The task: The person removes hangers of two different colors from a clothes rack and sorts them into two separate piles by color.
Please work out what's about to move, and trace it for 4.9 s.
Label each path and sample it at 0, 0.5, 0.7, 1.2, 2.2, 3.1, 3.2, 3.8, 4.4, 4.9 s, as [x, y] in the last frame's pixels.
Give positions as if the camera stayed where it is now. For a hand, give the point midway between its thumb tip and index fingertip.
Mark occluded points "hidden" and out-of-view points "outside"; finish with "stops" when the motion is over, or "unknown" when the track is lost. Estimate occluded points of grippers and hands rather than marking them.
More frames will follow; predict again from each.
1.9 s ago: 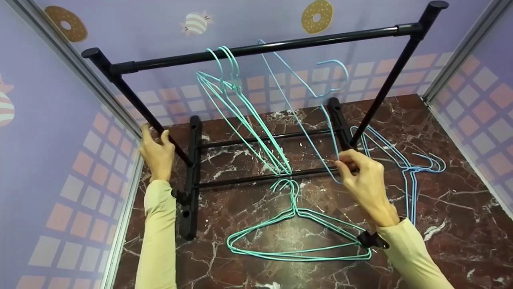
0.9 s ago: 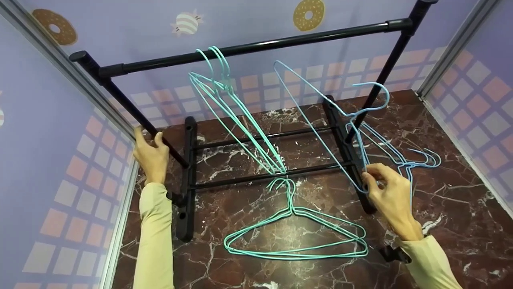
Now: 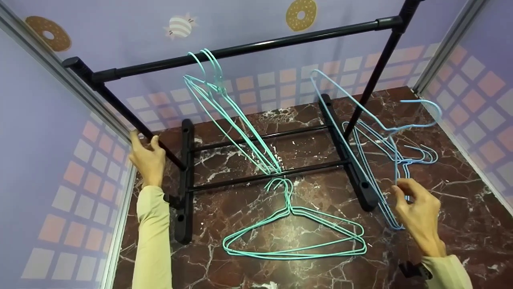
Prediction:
blue wire hanger: [371, 138] [390, 146] [398, 149] [414, 152] [389, 162] [389, 169] stops
right hand: [391, 182] [403, 194] [407, 196] [411, 204] [396, 198] [399, 205] [399, 206] [400, 193] [378, 174] [351, 160]

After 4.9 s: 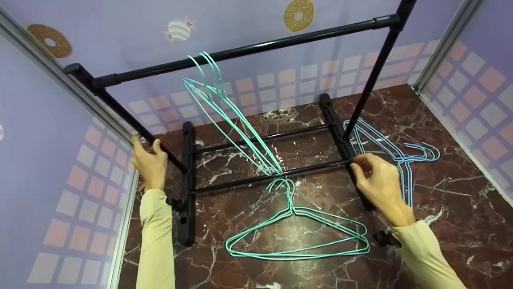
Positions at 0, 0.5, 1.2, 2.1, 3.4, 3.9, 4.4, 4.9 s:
mint green wire hanger: [233, 118] [233, 118] [233, 118] [234, 118] [250, 108] [272, 118] [285, 134] [283, 154]
right hand: [351, 159] [320, 148] [282, 143] [260, 142] [283, 143] [307, 151] [320, 158] [324, 168]

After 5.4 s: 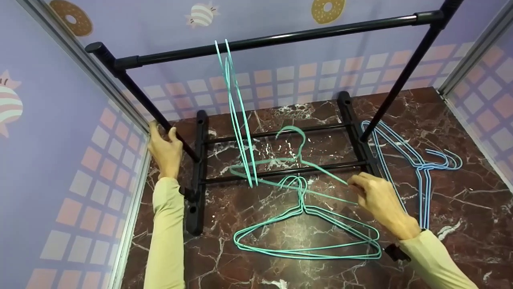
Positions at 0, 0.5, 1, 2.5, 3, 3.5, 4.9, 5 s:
mint green wire hanger: [299, 176] [301, 208] [304, 225] [305, 231] stops
right hand: [348, 183] [349, 207] [353, 224] [352, 228] [346, 217] [330, 191] [261, 150] [256, 147]

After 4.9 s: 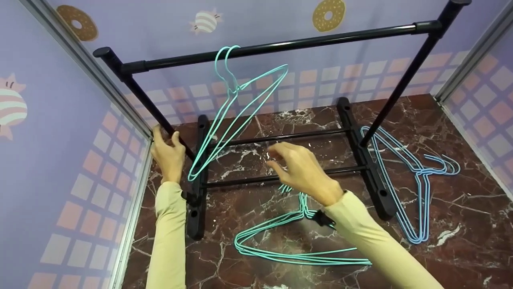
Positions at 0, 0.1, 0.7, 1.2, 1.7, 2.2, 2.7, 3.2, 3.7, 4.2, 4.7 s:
mint green wire hanger: [238, 111] [238, 111] [238, 111] [238, 111] [238, 109] [246, 104] [261, 92] [278, 100] [299, 118] [314, 132] [320, 153]
right hand: [264, 154] [259, 152] [238, 140] [224, 124] [212, 120] [224, 124] [249, 126] [275, 140] [309, 154] [342, 159] [357, 168]

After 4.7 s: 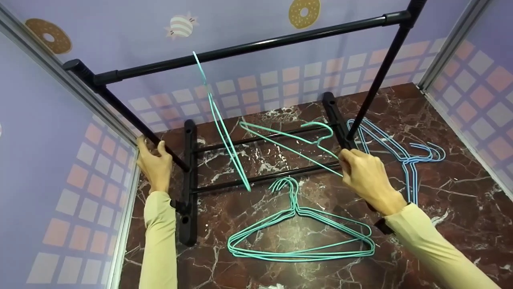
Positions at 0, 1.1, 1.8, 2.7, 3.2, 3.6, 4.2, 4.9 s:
mint green wire hanger: [305, 150] [309, 198] [303, 227] [301, 231] stops
right hand: [342, 162] [350, 187] [335, 211] [333, 215] [329, 213] [322, 187] [289, 141] [248, 125]

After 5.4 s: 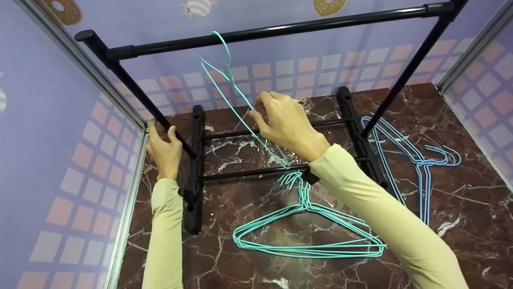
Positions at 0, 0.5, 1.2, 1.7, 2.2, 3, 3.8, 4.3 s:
mint green wire hanger: [240, 104] [240, 95] [262, 121] [286, 140] [302, 164] [305, 200] [303, 225] [305, 230]
right hand: [253, 109] [263, 106] [302, 128] [327, 141] [339, 161] [338, 193] [330, 210] [333, 212]

